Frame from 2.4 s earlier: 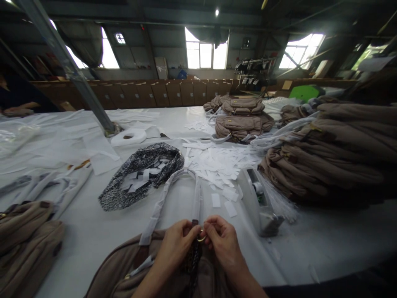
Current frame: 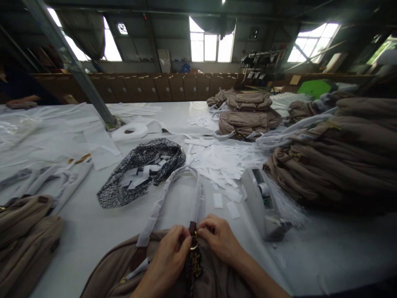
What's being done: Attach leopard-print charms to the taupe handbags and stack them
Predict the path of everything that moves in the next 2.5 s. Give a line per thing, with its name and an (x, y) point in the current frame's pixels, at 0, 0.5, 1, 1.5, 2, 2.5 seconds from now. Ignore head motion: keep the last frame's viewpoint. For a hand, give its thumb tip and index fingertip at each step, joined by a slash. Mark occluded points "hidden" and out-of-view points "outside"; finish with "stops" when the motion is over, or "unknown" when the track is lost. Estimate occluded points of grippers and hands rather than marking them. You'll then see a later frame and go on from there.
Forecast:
taupe handbag with wrapped handles: (164, 269) (164, 278) (159, 288) (159, 274) (157, 274) (158, 271)
leopard-print charm with gold ring: (195, 261) (191, 264) (189, 263) (188, 268) stops
left hand: (190, 234)/(189, 243) (176, 248)/(173, 262) (166, 247)/(160, 260) (182, 226)/(183, 227) (183, 233)/(183, 235) (186, 234)/(186, 240)
right hand: (201, 231)/(196, 233) (196, 233)/(193, 239) (192, 235)/(191, 238) (191, 238)/(190, 244) (186, 237)/(186, 245) (190, 239)/(188, 246)

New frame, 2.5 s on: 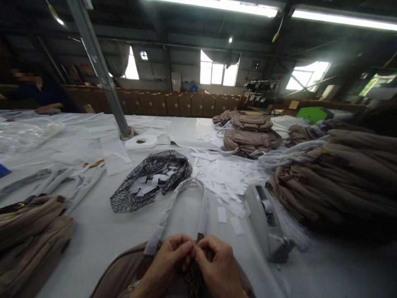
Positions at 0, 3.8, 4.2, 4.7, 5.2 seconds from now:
taupe handbag with wrapped handles: (167, 277) hidden outside stops
taupe handbag with wrapped handles: (364, 139) (392, 55) (289, 169) (211, 256) (219, 263)
left hand: (194, 243)/(193, 250) (199, 176)/(207, 179) unknown
right hand: (197, 248)/(196, 256) outside unknown

